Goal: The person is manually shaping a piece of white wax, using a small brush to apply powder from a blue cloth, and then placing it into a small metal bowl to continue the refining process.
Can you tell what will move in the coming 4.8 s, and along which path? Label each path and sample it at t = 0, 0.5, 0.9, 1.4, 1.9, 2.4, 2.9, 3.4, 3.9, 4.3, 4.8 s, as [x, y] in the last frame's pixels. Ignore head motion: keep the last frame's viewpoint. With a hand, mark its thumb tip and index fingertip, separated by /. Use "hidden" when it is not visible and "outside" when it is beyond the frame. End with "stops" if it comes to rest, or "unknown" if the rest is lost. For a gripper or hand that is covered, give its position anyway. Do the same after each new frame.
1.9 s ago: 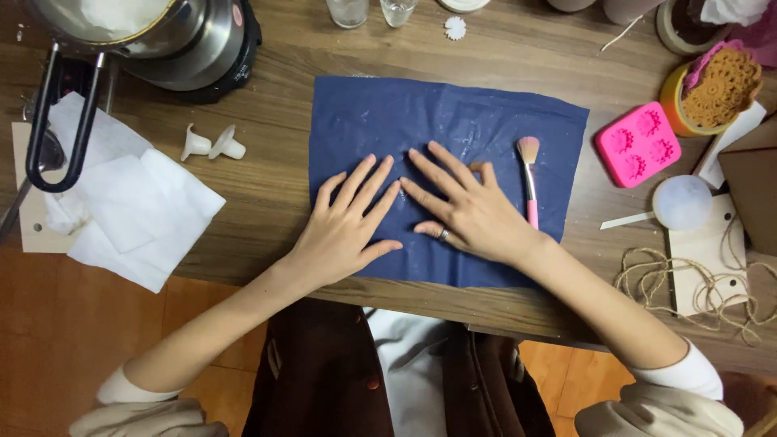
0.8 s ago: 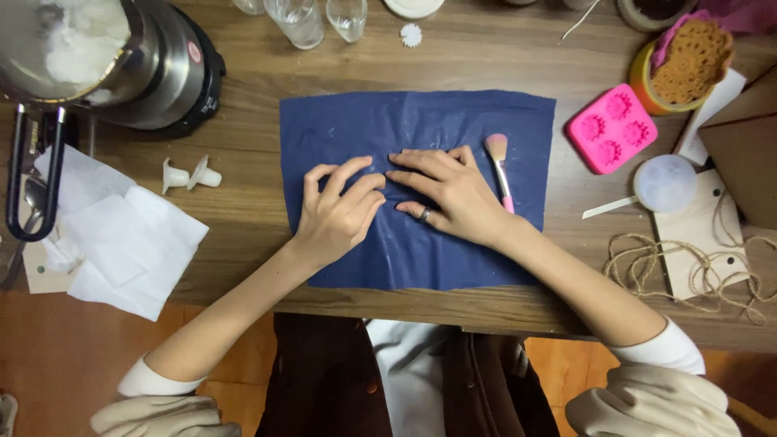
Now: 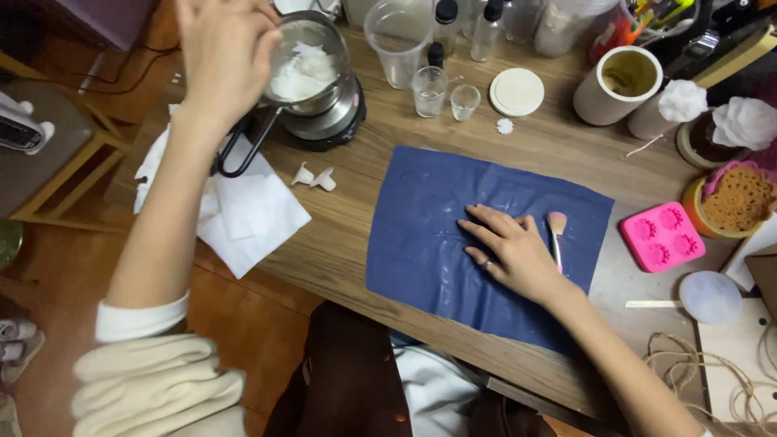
steel melting pot with black handle: [301, 63] [301, 63] [294, 67] [472, 217] [497, 242] [503, 245] stops
left hand: [280, 27]/[280, 42] [295, 68]/[264, 16] [266, 128]/[252, 130] [408, 253]/[397, 235] [444, 267]/[439, 249] [465, 287]/[451, 217] [493, 269]/[496, 240] [479, 230]/[491, 243] [524, 247]/[545, 239] [495, 242]/[529, 240] [522, 253]/[527, 240]
right hand: [469, 250]/[460, 223] [510, 254]/[505, 236] [560, 261]/[556, 245] [530, 243]/[530, 226] [516, 250]/[524, 245] [510, 228]/[519, 227] [520, 238]/[539, 230] [604, 240]/[616, 248] [617, 187]/[626, 188] [638, 30]/outside outside

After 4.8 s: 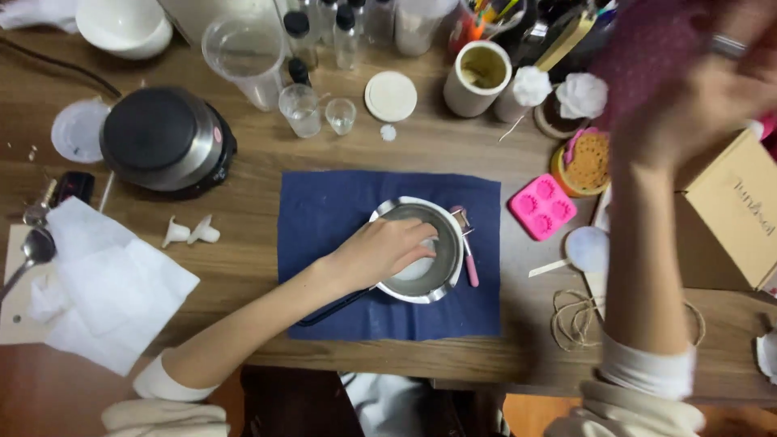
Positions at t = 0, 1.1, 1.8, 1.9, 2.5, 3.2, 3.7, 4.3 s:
thin metal spatula tool: hidden [582, 215] [539, 205] [543, 203] [509, 229] [478, 244] [455, 248] [454, 241]
left hand: [432, 253]/[434, 239] [428, 249]/[425, 246] [401, 252]/[436, 251] [413, 253]/[439, 252] [433, 289]/[418, 292] [392, 299]/[365, 236] [388, 295]/[364, 235] [385, 295]/[365, 237]
right hand: [729, 1]/[713, 7] [618, 179]/[582, 185] [594, 172]/[549, 207] [608, 177]/[559, 209] [497, 220]/[483, 207] [511, 249]/[508, 268] [470, 248]/[468, 244] [485, 249]/[472, 245]

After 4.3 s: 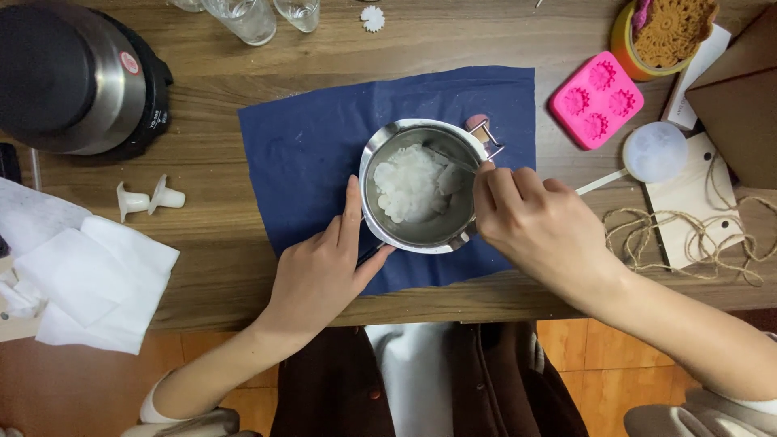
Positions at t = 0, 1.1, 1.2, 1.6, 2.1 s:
thin metal spatula tool: [476, 174] [466, 156] [465, 157] stops
right hand: [519, 180]/[501, 176] [507, 139]/[509, 177] [509, 141]/[506, 168] [504, 140]/[500, 153] [494, 146]/[497, 149]

